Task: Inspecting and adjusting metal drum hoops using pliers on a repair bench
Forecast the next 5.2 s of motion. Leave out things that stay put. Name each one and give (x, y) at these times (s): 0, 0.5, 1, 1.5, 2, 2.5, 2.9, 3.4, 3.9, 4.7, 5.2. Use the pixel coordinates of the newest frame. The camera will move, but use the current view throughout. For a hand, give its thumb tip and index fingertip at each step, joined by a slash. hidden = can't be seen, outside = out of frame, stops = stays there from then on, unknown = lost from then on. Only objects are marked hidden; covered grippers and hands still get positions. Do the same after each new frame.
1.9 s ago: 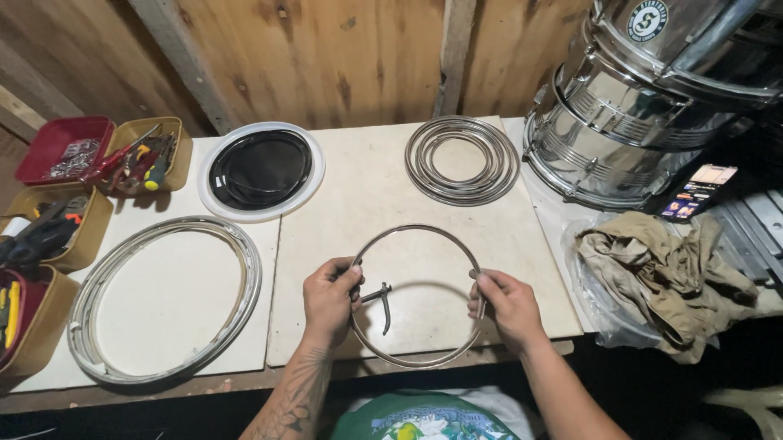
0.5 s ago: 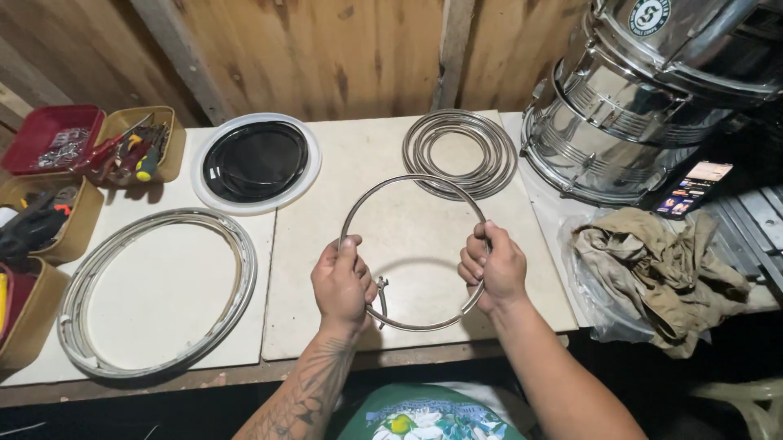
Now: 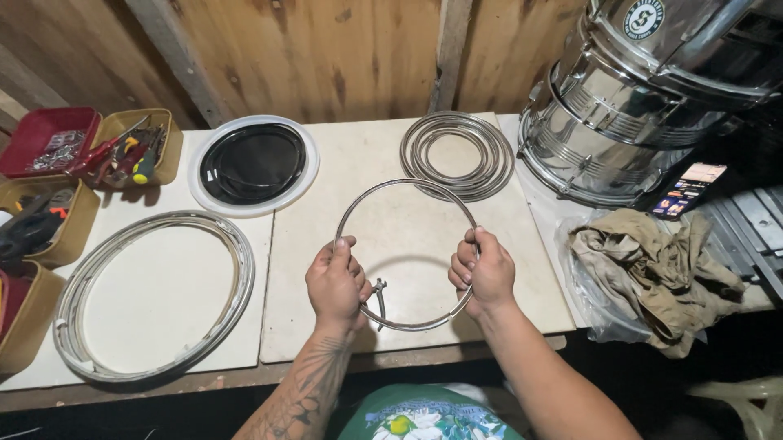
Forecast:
small open steel ring: (406, 254) (377, 233) (403, 276) (408, 308) (418, 319) (419, 314) (422, 314) (433, 249) (451, 159) (452, 159) hidden
left hand: (341, 242)/(354, 242) (306, 241)/(324, 237) (339, 261)/(334, 248) (383, 266)/(390, 259) (398, 282)/(399, 273) (412, 283)/(415, 278) (406, 290)/(413, 273) (383, 302)/(366, 273) (368, 288)/(352, 275) (366, 290)/(349, 272) (365, 288)/(347, 271)
right hand: (477, 229)/(468, 239) (436, 268)/(430, 267) (464, 251)/(460, 230) (434, 271)/(430, 247) (434, 270)/(431, 269) (429, 283)/(425, 281) (436, 285)/(429, 280) (490, 226)/(490, 224) (505, 156)/(506, 163) (512, 144)/(517, 144) (579, 254)/(624, 235)

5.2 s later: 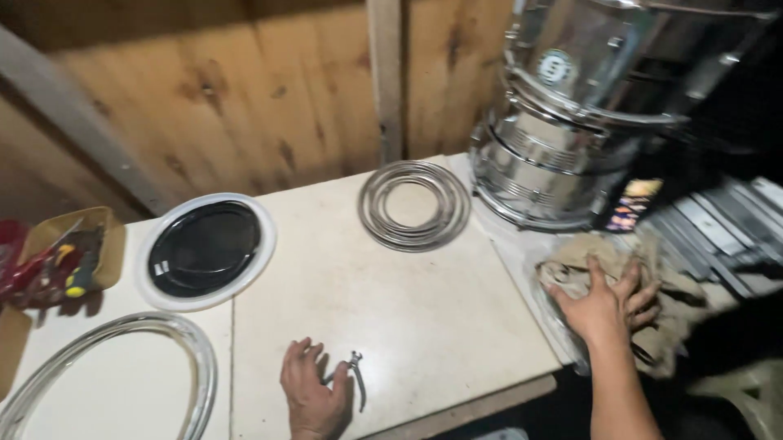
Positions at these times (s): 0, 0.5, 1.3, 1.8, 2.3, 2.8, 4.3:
dark metal pliers: (351, 373) (351, 373) (351, 373) (351, 373) (351, 373) (342, 373) (728, 354)
beige cloth rag: (618, 291) (619, 271) (391, 324) (333, 319) (306, 307) (314, 304) (360, 264)
left hand: (341, 366)/(320, 348) (334, 366)/(317, 350) (349, 336)/(373, 306) (322, 314)/(323, 309) (308, 303)/(258, 279) (322, 331)/(299, 294) (357, 279)/(339, 271)
right hand: (551, 287)/(589, 260) (624, 314)/(633, 282) (441, 378)/(431, 326) (351, 392)/(364, 350) (352, 434)/(339, 395) (363, 375)/(347, 357) (743, 373)/(735, 347)

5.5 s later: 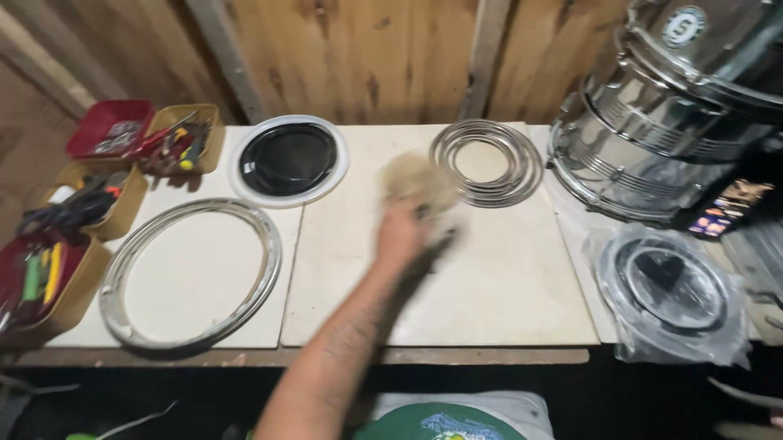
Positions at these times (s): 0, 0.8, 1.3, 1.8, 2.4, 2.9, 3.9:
dark metal pliers: hidden (664, 296) outside outside (554, 248) (516, 243) (508, 246)
beige cloth rag: (420, 196) (458, 255) (500, 319) (670, 284) (625, 269) stops

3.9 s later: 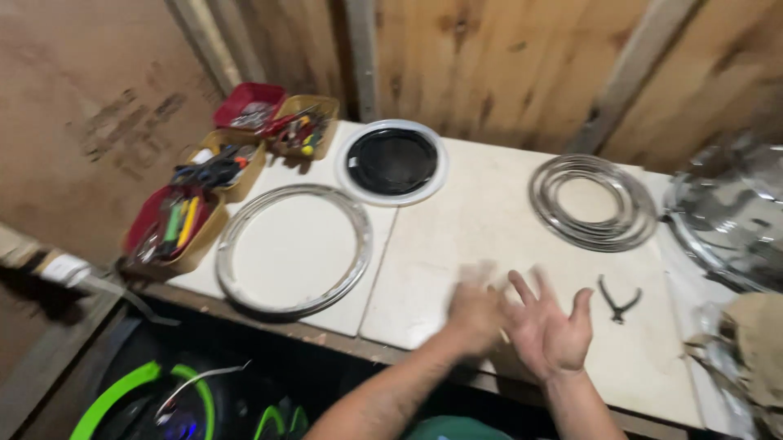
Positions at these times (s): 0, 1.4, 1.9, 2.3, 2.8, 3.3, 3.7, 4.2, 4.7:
left hand: (511, 316)/(521, 294) (463, 313)/(448, 286) (465, 311)/(449, 285) (461, 306)/(448, 283) (346, 275)/(343, 277) (338, 264)/(339, 257) (340, 286)/(337, 273) (327, 279)/(332, 271) (348, 288)/(339, 269)
right hand: (587, 289)/(533, 270) (556, 242)/(566, 225) (512, 255)/(523, 229) (507, 315)/(527, 289) (517, 333)/(541, 327) (523, 326)/(543, 309) stops

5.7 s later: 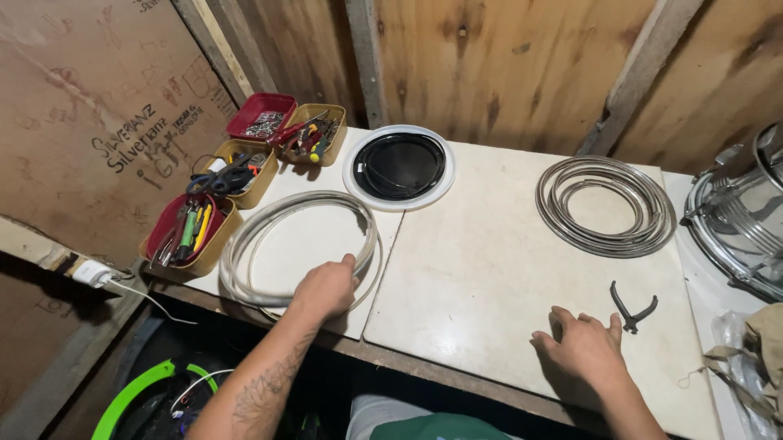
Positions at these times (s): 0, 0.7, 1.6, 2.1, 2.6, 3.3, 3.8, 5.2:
thick silver drum hoops: (298, 249) (393, 279) (473, 290) stops
thin brass hoop: (301, 251) (392, 284) (476, 290) (483, 290) (480, 295) (481, 298) (482, 296) (517, 284)
thin brass hoop: (313, 263) (313, 263) (313, 263) (313, 270) (426, 247) (484, 294) (484, 296) (519, 285)
left hand: (351, 281)/(347, 272) (441, 334)/(438, 324) (388, 312)/(377, 301) (342, 324)/(342, 316) (425, 336)/(440, 323) (482, 377)/(483, 366) (408, 288)/(401, 269) (430, 266)/(419, 253)
right hand: (535, 335)/(555, 317) (512, 333)/(490, 331) (534, 323)/(547, 307) (552, 310)/(558, 304) (559, 321)/(549, 318) (570, 321)/(549, 320) (565, 324)/(550, 318) (607, 304)/(594, 291)

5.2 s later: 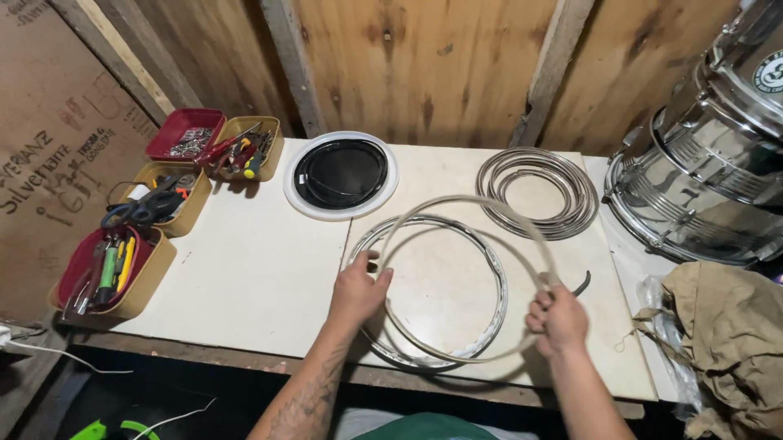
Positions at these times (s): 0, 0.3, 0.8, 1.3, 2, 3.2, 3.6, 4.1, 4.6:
thick silver drum hoops: (427, 291) (425, 291) (422, 289) (427, 274) (238, 297) (243, 292) (245, 291) (235, 282) (239, 284)
thin brass hoop: (469, 279) (533, 268) (639, 293) (684, 296) (633, 279) (624, 285) (624, 287) (625, 286) (512, 281)
thin brass hoop: (469, 280) (533, 270) (642, 294) (688, 300) (637, 280) (628, 286) (628, 286) (628, 286) (511, 283)
left hand: (383, 273)/(371, 261) (349, 275)/(338, 279) (348, 272)/(338, 273) (345, 241)/(350, 259) (150, 326)/(173, 332) (308, 326)/(301, 312) (307, 325)/(301, 315) (290, 318)/(293, 297) (369, 300)/(368, 297)
right hand: (549, 286)/(538, 275) (625, 289)/(618, 273) (754, 337)/(732, 371) outside/(773, 358) (746, 336)/(740, 345) (711, 321)/(715, 348) (693, 342)/(710, 346) (725, 326)/(720, 346) (604, 293)/(598, 279)

